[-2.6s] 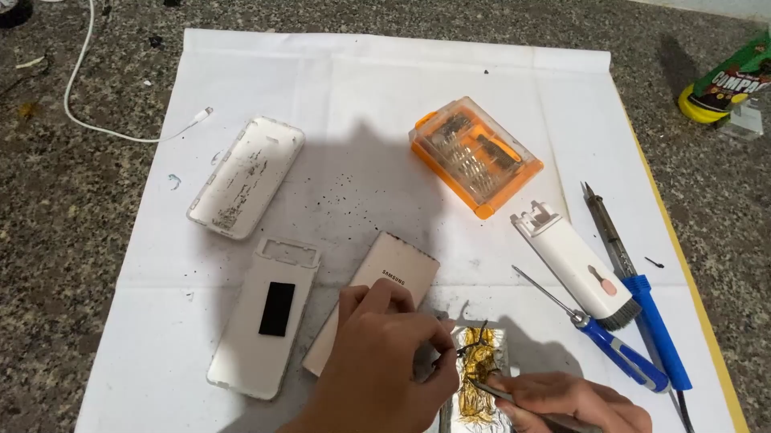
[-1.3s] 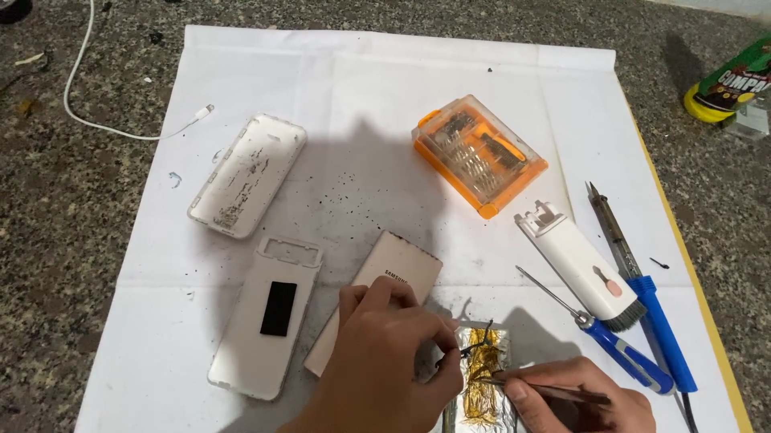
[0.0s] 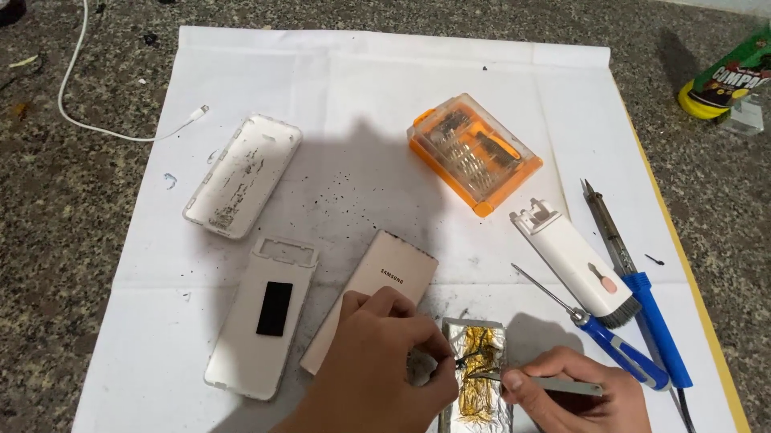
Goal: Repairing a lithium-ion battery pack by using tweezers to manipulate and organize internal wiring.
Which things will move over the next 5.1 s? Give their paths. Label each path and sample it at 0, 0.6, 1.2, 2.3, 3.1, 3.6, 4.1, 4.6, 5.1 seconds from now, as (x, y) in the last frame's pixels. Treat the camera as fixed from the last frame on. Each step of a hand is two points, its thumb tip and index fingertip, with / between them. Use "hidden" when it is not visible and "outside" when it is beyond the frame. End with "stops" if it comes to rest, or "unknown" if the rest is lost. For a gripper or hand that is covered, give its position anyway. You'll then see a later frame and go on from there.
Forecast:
metal tweezers: (536, 382) (537, 387) (535, 390) (538, 406) (499, 418) (514, 417) (532, 415) stops
left hand: (450, 365)/(444, 360) (453, 370)/(451, 364) stops
right hand: (505, 375)/(512, 388) (503, 377)/(507, 397) (500, 378)/(505, 400) (492, 393)/(506, 410) (470, 426)/(475, 420) unknown

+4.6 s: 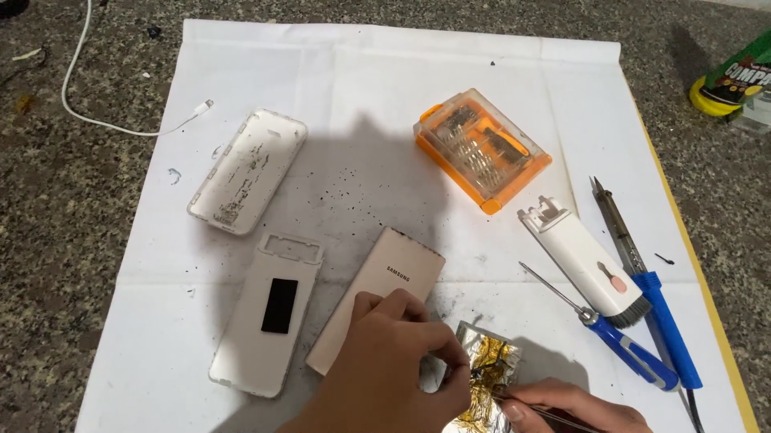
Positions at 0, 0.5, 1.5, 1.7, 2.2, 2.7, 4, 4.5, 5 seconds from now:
right hand: (498, 406)/(501, 405) (502, 408)/(498, 400) (513, 405)/(513, 411) (510, 406)/(510, 416) (512, 408)/(512, 414) (514, 406)/(511, 413) (521, 396)/(519, 393) (519, 399)/(515, 398) (519, 400)/(516, 400)

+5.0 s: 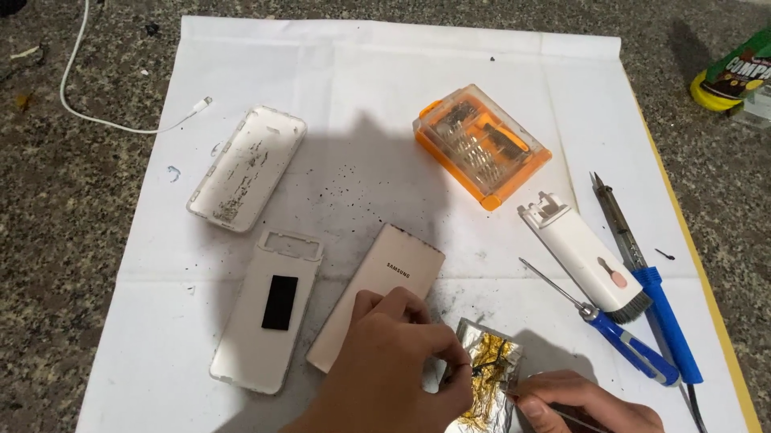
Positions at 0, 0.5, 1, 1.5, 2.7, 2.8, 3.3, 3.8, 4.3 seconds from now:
metal tweezers: (558, 411) (559, 411) (537, 424) (533, 427) (545, 416) (544, 415) (545, 417) (560, 406) (573, 400)
left hand: (462, 365)/(455, 367) (462, 368)/(456, 368) (460, 368)/(457, 366) (461, 367)/(458, 365) (463, 366)/(458, 366) (463, 365)/(455, 366) (462, 368)/(457, 367) (466, 355)/(461, 351) (468, 353)/(464, 348)
right hand: (519, 395)/(516, 395) (521, 394)/(517, 395) (499, 420)/(496, 418) (487, 422)/outside (505, 400)/(505, 393) (503, 402)/(504, 392) (502, 400)/(504, 395) (518, 390)/(516, 384) (526, 387)/(527, 377)

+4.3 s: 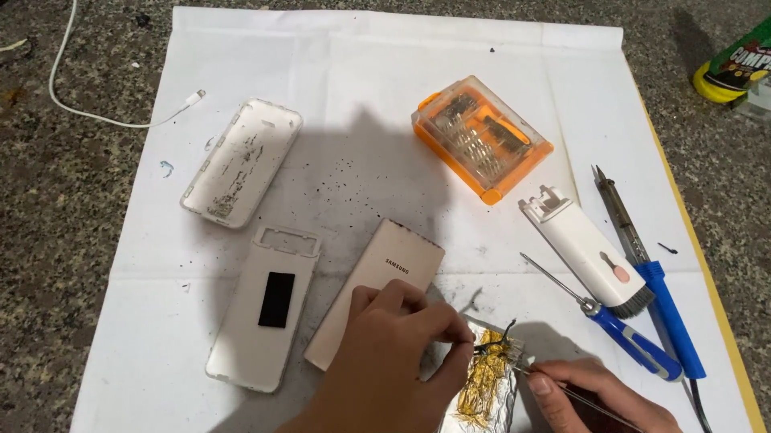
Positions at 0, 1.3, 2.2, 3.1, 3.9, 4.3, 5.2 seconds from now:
metal tweezers: (575, 397) (547, 409) (562, 404) (568, 405) (557, 406) (593, 404) (589, 402)
left hand: (468, 351)/(464, 346) (466, 354)/(461, 350) (468, 355)/(462, 352) (467, 354)/(464, 350) (467, 353)/(463, 352) (473, 358)/(467, 362) (486, 378)/(491, 379)
right hand: (527, 385)/(528, 375) (508, 402)/(503, 395) (536, 389)/(529, 380) (528, 376)/(527, 376) (529, 389)/(518, 371) (555, 391)/(551, 373) (555, 398)/(551, 389)

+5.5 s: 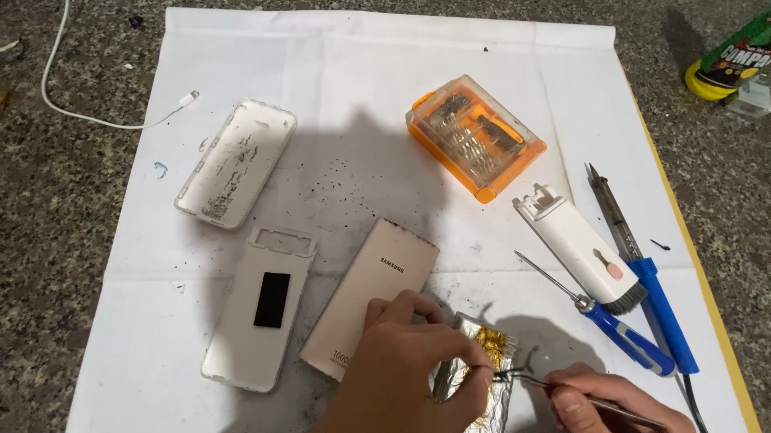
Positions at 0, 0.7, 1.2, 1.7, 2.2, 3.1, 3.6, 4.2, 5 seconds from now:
metal tweezers: (584, 397) (547, 411) (544, 409) (537, 417) (540, 420) (540, 425) (538, 424) (499, 420) (500, 421)
left hand: (475, 369)/(482, 369) (437, 331)/(429, 331) (435, 332)/(423, 335) (455, 383)/(490, 330) (477, 373)/(495, 322) (454, 353)/(492, 322) (455, 352)/(490, 321) (455, 356)/(490, 323) (452, 364)/(492, 319)
right hand: (551, 388)/(546, 382) (508, 400)/(509, 389) (506, 398)/(506, 387) (502, 416)/(503, 402) (501, 413)/(511, 406) (506, 432)/(515, 418) (502, 432)/(517, 430) outside (499, 430)/outside

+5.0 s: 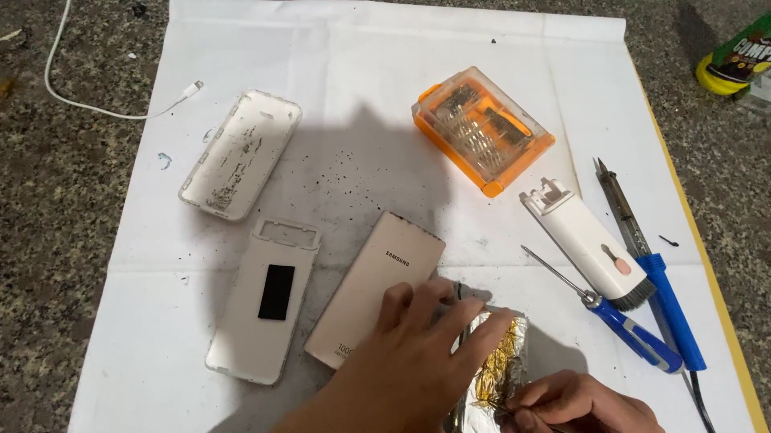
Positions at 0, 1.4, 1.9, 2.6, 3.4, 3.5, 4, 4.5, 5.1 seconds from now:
metal tweezers: (506, 415) (517, 409) (535, 413) (514, 412) (514, 408) (513, 408) (538, 416) (518, 410) (520, 413)
left hand: (458, 357)/(500, 313) (458, 338)/(486, 322) (457, 353)/(489, 317) (461, 376)/(491, 319) (461, 377)/(491, 318) (449, 373)/(494, 314) (462, 354)/(493, 316) (463, 356)/(491, 315) (467, 350)/(498, 312)
right hand: (505, 424)/(517, 432) (518, 427)/(539, 431) (516, 424)/(539, 427) (531, 427)/(517, 424) (543, 432)/(522, 423) outside/(518, 416) (514, 421)/(541, 426) (536, 427)/(515, 414) (547, 432)/outside

